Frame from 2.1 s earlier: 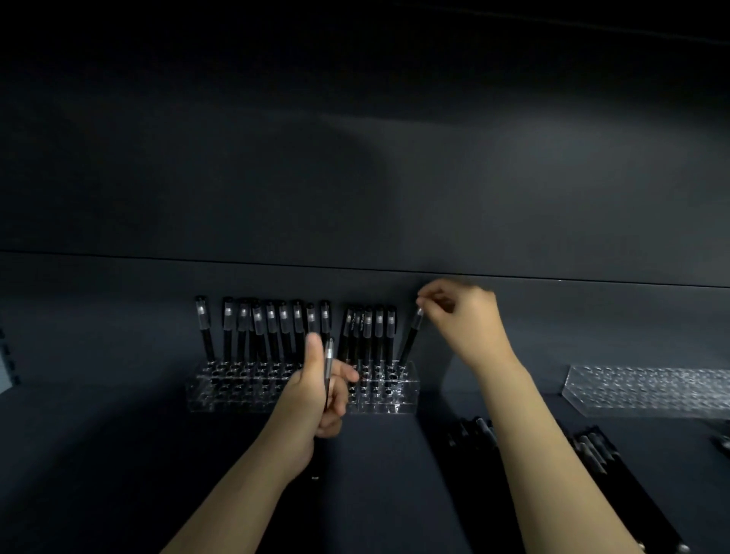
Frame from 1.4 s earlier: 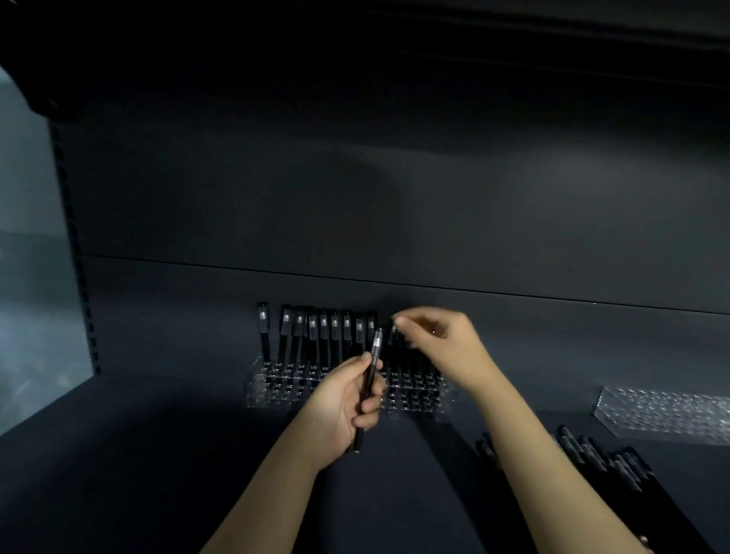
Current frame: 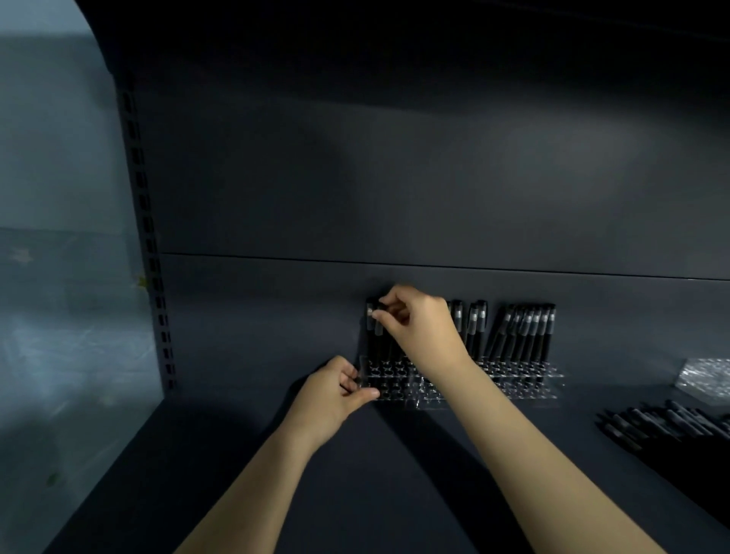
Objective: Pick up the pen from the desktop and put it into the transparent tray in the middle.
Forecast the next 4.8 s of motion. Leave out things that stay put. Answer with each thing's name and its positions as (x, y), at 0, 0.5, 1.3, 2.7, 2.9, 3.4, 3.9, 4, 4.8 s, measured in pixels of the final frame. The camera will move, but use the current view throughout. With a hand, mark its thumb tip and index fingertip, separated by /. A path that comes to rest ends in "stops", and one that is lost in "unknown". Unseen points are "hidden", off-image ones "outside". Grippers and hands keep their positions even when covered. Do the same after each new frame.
bunch of black pens: hidden hidden hidden (632, 460) (633, 459) (624, 447) (624, 431) (625, 430) (613, 424)
left hand: (379, 386)/(360, 375) (367, 391)/(360, 387) (557, 448)/(513, 426) (688, 452)/(590, 421) (715, 456)/(600, 433) (662, 449)/(602, 440) (647, 445)/(612, 436) (646, 448)/(614, 435) (635, 452)/(615, 432)
right hand: (374, 310)/(384, 305) (372, 314)/(381, 303) (627, 411)/(607, 387) (700, 429)/(658, 395) (696, 426)/(660, 394) (698, 424)/(667, 396) (697, 424)/(666, 395) (697, 424)/(666, 395) (700, 415)/(669, 387)

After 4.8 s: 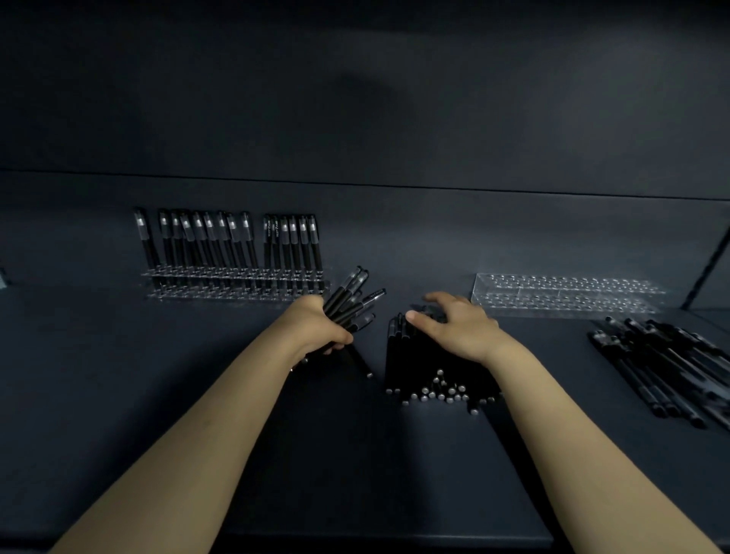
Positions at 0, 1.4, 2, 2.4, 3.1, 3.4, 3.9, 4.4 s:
bunch of black pens: (338, 319) (341, 316) (183, 315) (79, 302) (76, 272) stops
black pen with clear cap: hidden hidden (229, 327) (184, 304) (128, 215) (129, 219) (130, 227) (137, 243)
left hand: (348, 342)/(342, 327) (363, 334)/(341, 307) (207, 321)/(221, 311) (108, 293)/(115, 299) (99, 257)/(111, 261) stops
right hand: (406, 311)/(422, 294) (390, 296)/(404, 291) (239, 289)/(246, 279) (192, 250)/(192, 241) (155, 176)/(146, 162) (146, 176)/(135, 162) (145, 187)/(140, 174) (148, 215)/(149, 213)

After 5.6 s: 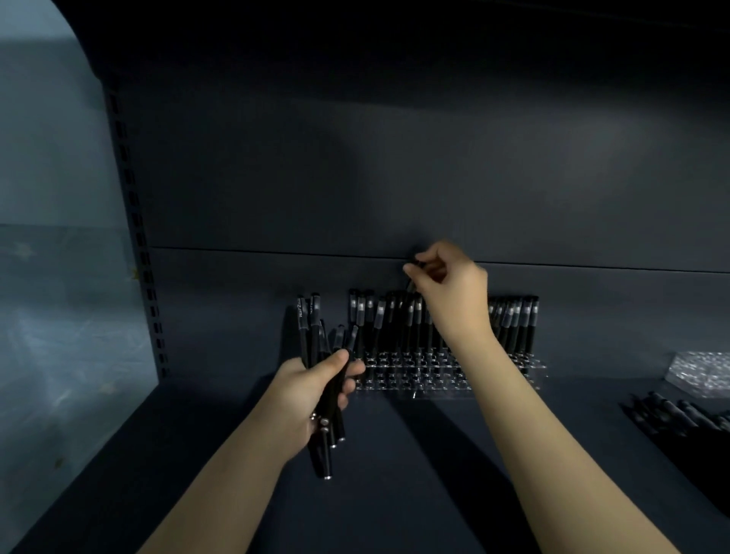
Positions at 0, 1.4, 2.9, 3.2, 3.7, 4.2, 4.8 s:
bunch of black pens: (324, 377) (325, 374) (337, 371) (345, 370) (340, 376) (341, 379) (348, 362)
black pen with clear cap: (404, 308) (388, 335) (388, 335) hidden hidden hidden hidden
black pen with clear cap: hidden hidden hidden (366, 353) (396, 327) (439, 311) hidden
left hand: (345, 353)/(354, 363) (351, 348)/(350, 348) (364, 344)/(364, 340) (368, 344)/(368, 337) (362, 346)/(372, 346) (362, 358)/(368, 359) (366, 348)/(374, 345)
right hand: (410, 265)/(420, 264) (403, 285)/(408, 285) (405, 288)/(415, 298) (375, 303)/(375, 303) (421, 275)/(426, 266) (451, 270)/(457, 266) (408, 289)/(414, 284)

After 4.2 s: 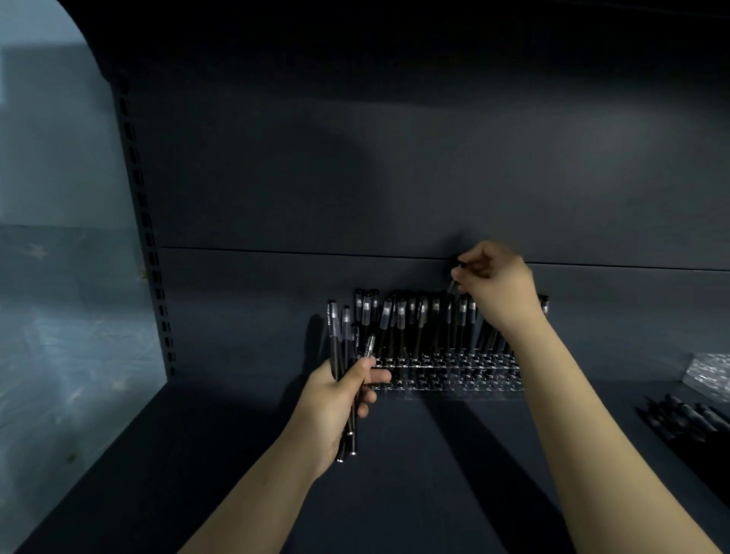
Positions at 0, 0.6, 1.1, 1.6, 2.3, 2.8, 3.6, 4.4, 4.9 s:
bunch of black pens: (346, 379) (352, 362) (346, 363) (355, 362) (357, 356) (373, 354) (381, 368) (386, 360) (423, 346)
black pen with clear cap: hidden (368, 356) (402, 324) (442, 312) (448, 316) hidden hidden hidden hidden
black pen with clear cap: hidden hidden hidden hidden hidden (387, 356) (484, 317) (459, 339) hidden
black pen with clear cap: hidden hidden hidden hidden hidden hidden hidden (407, 352) (464, 318)
left hand: (367, 358)/(373, 359) (370, 348)/(379, 344) (367, 351)/(377, 360) (367, 360)/(371, 365) (365, 352)/(367, 362) (385, 351)/(391, 351) (398, 373)/(404, 373) (396, 362)/(402, 368) (443, 341)/(447, 345)
right hand: (457, 269)/(464, 265) (413, 288)/(419, 284) (426, 269)/(429, 262) (447, 265)/(454, 264) (454, 270)/(462, 268) (436, 286)/(435, 283) (498, 282)/(506, 282) (460, 300)/(458, 285) (481, 283)/(490, 270)

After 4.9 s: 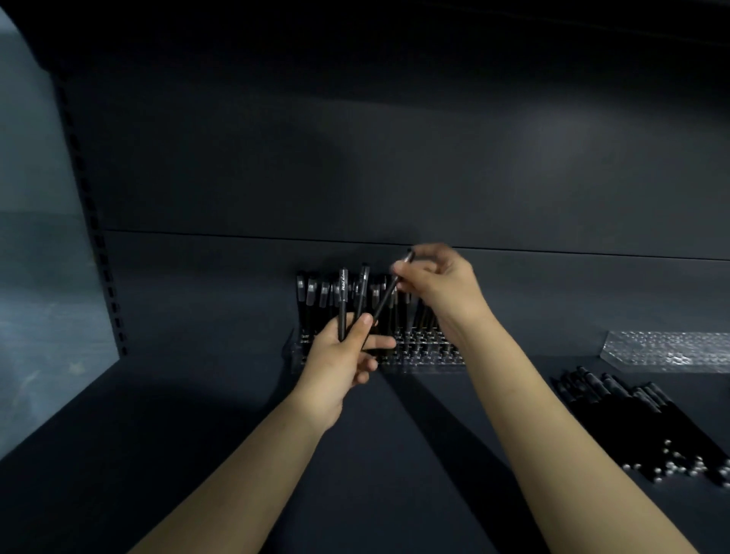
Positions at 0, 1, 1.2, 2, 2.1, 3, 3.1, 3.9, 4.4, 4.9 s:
black pen with clear cap: (388, 295) (405, 312) hidden hidden hidden hidden hidden hidden hidden hidden
black pen with clear cap: (359, 312) (369, 320) (380, 317) (424, 296) (414, 315) (412, 317) (412, 317) (412, 317) hidden hidden
black pen with clear cap: hidden hidden hidden (356, 324) (359, 325) (436, 288) (433, 292) (444, 316) hidden hidden
left hand: (367, 314)/(373, 320) (366, 322)/(374, 330) (374, 323)/(382, 331) (358, 312)/(374, 322) (361, 314)/(373, 327) (330, 334)/(295, 326) (330, 335)/(295, 326) (348, 330)/(318, 311) (603, 420)/(537, 392) (642, 406)/(547, 383)
right hand: (403, 263)/(411, 251) (406, 289)/(402, 272) (398, 284)/(395, 274) (428, 272)/(429, 262) (416, 283)/(417, 275) (446, 255)/(445, 247) (444, 258)/(444, 251) (440, 286)/(437, 272) (616, 395)/(617, 389) (644, 390)/(628, 376)

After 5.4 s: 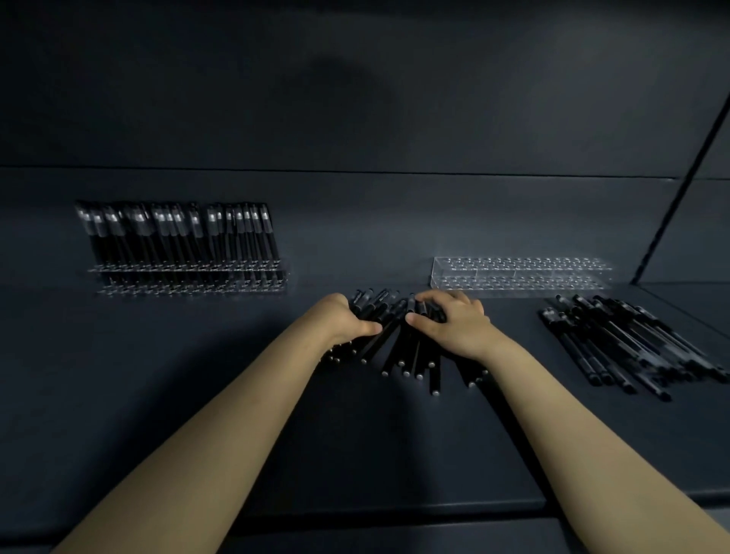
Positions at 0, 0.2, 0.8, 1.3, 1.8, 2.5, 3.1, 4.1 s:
bunch of black pens: (358, 327) (350, 326) (332, 318) (234, 294) (134, 283) (143, 283) stops
black pen with clear cap: hidden hidden hidden (267, 283) (223, 210) (211, 237) hidden hidden
black pen with clear cap: hidden hidden hidden hidden hidden hidden (173, 250) (205, 240)
left hand: (383, 325)/(345, 310) (380, 329)/(339, 303) (361, 324)/(331, 306) (265, 281)/(264, 297) (155, 268)/(165, 272) (157, 258)/(171, 260) stops
right hand: (408, 313)/(416, 294) (407, 314)/(416, 294) (405, 305)/(411, 288) (296, 250)/(300, 245) (229, 175)/(236, 162) (207, 210)/(211, 203) (193, 204)/(193, 194) (205, 205)/(209, 200)

